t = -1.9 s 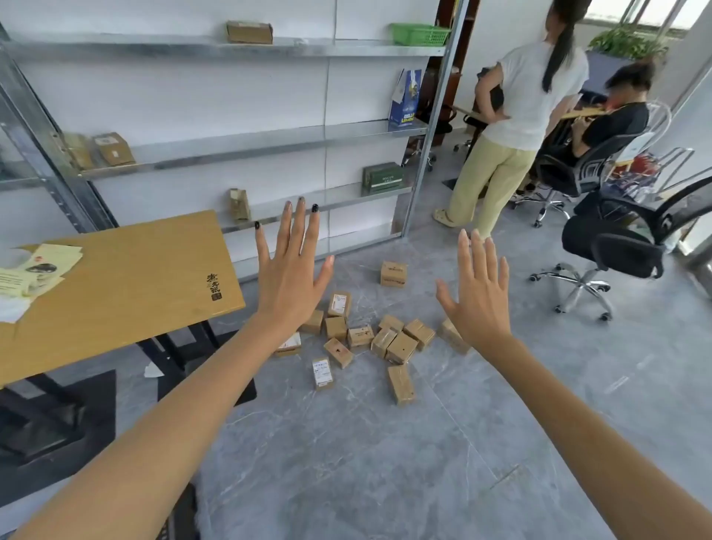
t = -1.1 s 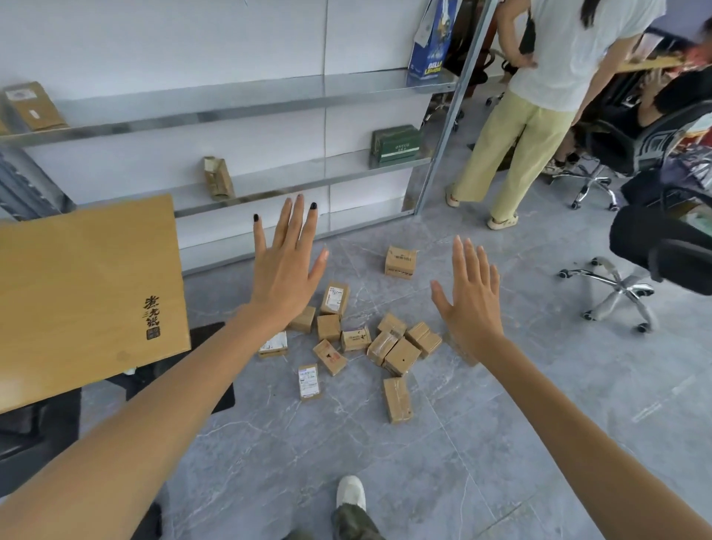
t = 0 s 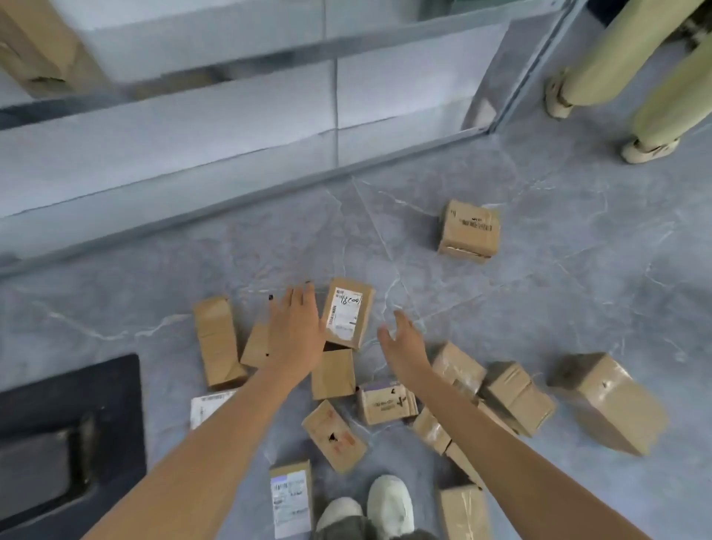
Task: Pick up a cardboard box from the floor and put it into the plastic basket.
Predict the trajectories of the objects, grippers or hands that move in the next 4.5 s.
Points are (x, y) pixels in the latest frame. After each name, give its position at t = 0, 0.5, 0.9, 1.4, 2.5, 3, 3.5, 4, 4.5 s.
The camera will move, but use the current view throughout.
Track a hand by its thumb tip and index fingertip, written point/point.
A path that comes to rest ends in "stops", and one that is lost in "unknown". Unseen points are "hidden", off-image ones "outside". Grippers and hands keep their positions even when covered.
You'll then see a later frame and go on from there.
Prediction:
flat cardboard box labeled 100291: (347, 313) (352, 306) (377, 154) hidden hidden hidden hidden hidden hidden
left hand: (317, 311)/(306, 277) (338, 323)/(331, 319) (352, 192)/(339, 194) unknown
right hand: (381, 324)/(396, 308) (361, 329)/(365, 317) (418, 198)/(423, 159) unknown

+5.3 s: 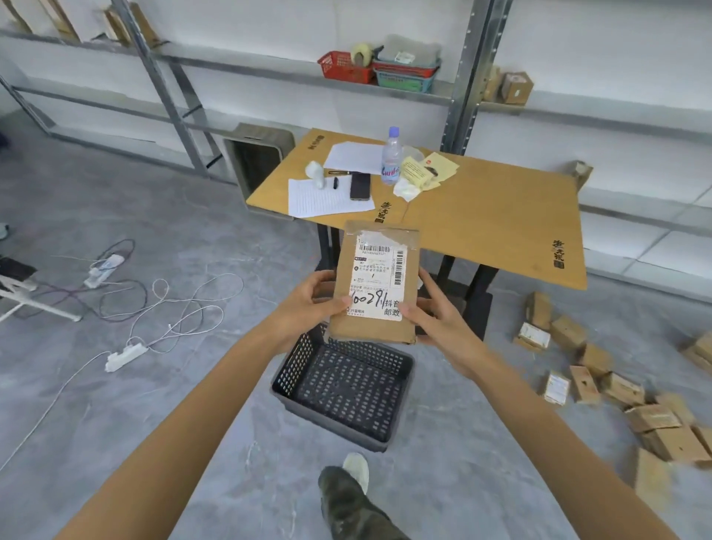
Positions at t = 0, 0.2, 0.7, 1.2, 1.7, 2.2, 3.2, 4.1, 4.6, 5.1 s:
flat cardboard box labeled 100291: (376, 284) (352, 282) (309, 267) (320, 332) (325, 354) (316, 331) hidden hidden hidden hidden
left hand: (350, 296)/(339, 272) (336, 263)/(321, 241) (300, 258)/(283, 249) (307, 333)/(298, 333) (319, 367)/(320, 366) (317, 330)/(322, 334) (402, 25)/(419, 42) outside outside outside
right hand: (396, 304)/(415, 265) (373, 293)/(385, 266) (333, 284)/(365, 290) (333, 337)/(341, 335) (338, 358)/(345, 354) (335, 336)/(343, 335) (474, 56)/(462, 62) outside outside outside

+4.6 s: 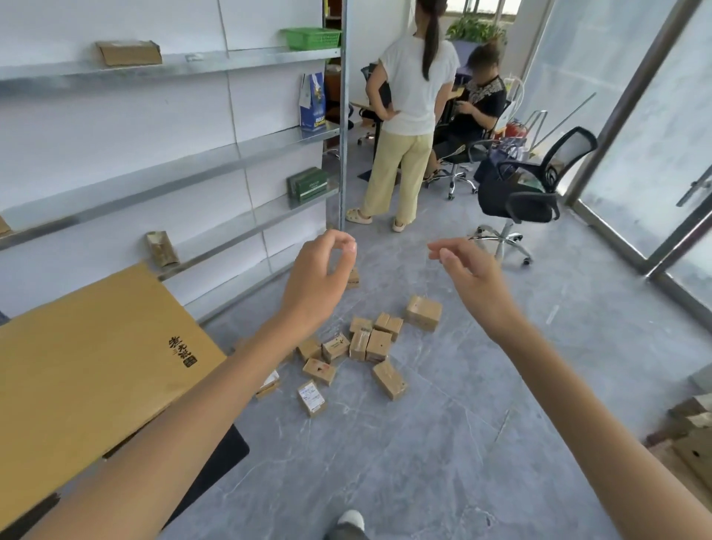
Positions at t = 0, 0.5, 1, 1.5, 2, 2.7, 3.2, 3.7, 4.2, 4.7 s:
large cardboard box labeled 040189: (423, 313) (423, 313) (423, 313) (423, 313) (423, 313) (424, 310) (433, 256) (437, 132) (411, 98) (408, 120)
left hand: (351, 244)/(357, 244) (413, 206)/(418, 207) (464, 195)/(467, 194) (459, 188)/(459, 186) (433, 208)/(433, 209) (414, 308)/(404, 303) (418, 254)/(417, 253) (417, 135)/(419, 133) (397, 82)/(393, 94) (416, 100)/(397, 117)
right hand: (443, 251)/(427, 248) (478, 224)/(468, 219) (511, 206)/(501, 204) (501, 198)/(492, 199) (467, 220)/(462, 223) (435, 311)/(439, 313) (453, 255)/(451, 252) (466, 131)/(465, 128) (444, 84)/(438, 98) (431, 102)/(420, 113)

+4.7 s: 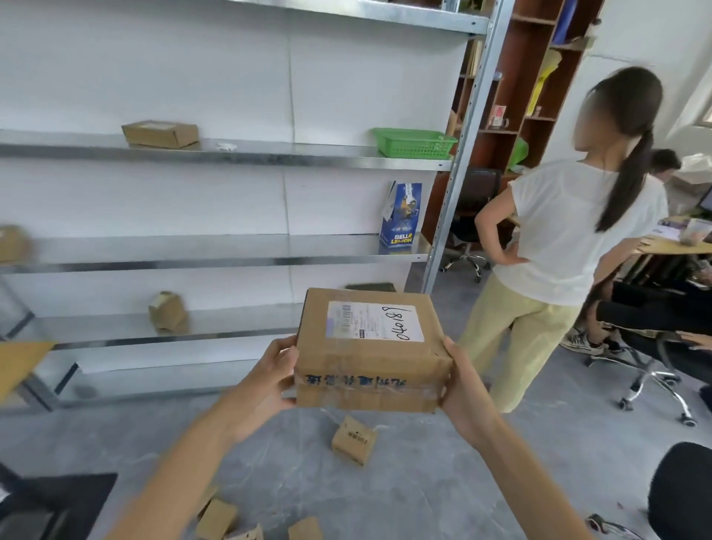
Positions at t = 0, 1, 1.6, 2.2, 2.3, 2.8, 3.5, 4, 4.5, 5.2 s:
large cardboard box labeled 040189: (370, 349) (119, 526) outside hidden hidden hidden hidden hidden hidden hidden
left hand: (304, 355)/(317, 344) outside outside unknown
right hand: (446, 336)/(427, 338) (163, 486)/(174, 442) outside unknown

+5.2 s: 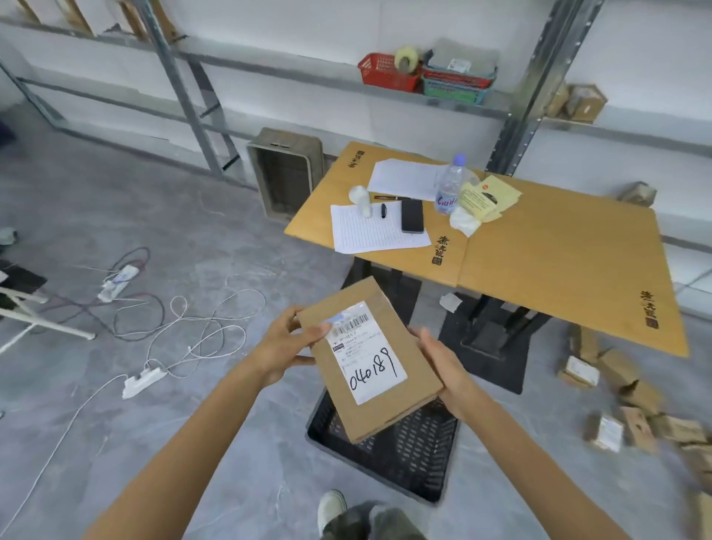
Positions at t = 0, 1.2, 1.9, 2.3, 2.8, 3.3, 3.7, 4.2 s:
large cardboard box labeled 040189: (369, 359) (353, 422) (353, 417) (367, 402) (367, 402) hidden hidden hidden
left hand: (327, 324)/(320, 315) (345, 427)/(332, 412) (339, 424)/(339, 403) (360, 383)/(362, 372) (491, 209)/(505, 181) outside outside outside
right hand: (416, 326)/(402, 325) (365, 427)/(372, 424) (375, 419)/(388, 418) (391, 391)/(392, 391) (541, 221)/(525, 217) outside unknown

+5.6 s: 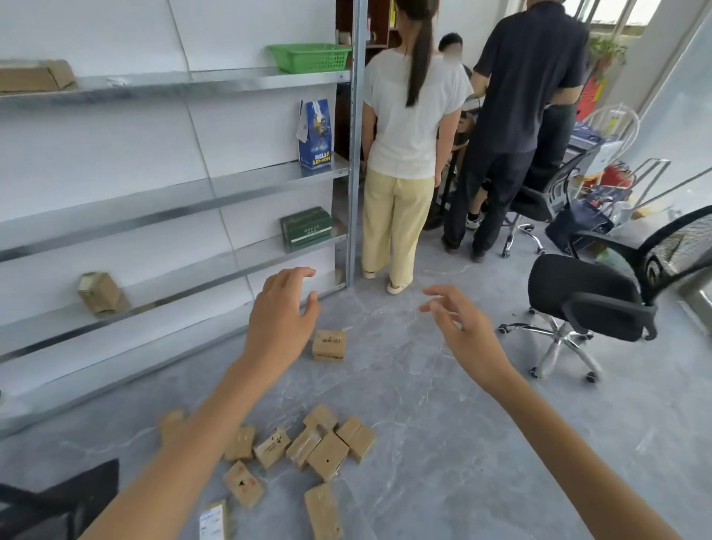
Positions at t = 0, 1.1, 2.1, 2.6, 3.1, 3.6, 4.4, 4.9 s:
square cardboard box with black Chinese print: (328, 345) (328, 345) (330, 342) (325, 304) (289, 198) (275, 163) (290, 174) (331, 233)
left hand: (312, 293)/(312, 273) (329, 199)/(326, 189) (320, 346)/(310, 343) (316, 308)/(312, 309) (277, 205)/(279, 208) (248, 156)/(262, 181) (292, 186)/(246, 170) (279, 224)/(252, 206)
right hand: (432, 302)/(422, 292) (377, 204)/(372, 204) (347, 344)/(346, 344) (344, 300)/(341, 299) (320, 200)/(311, 193) (311, 149)/(309, 155) (317, 159)/(314, 152) (367, 204)/(323, 216)

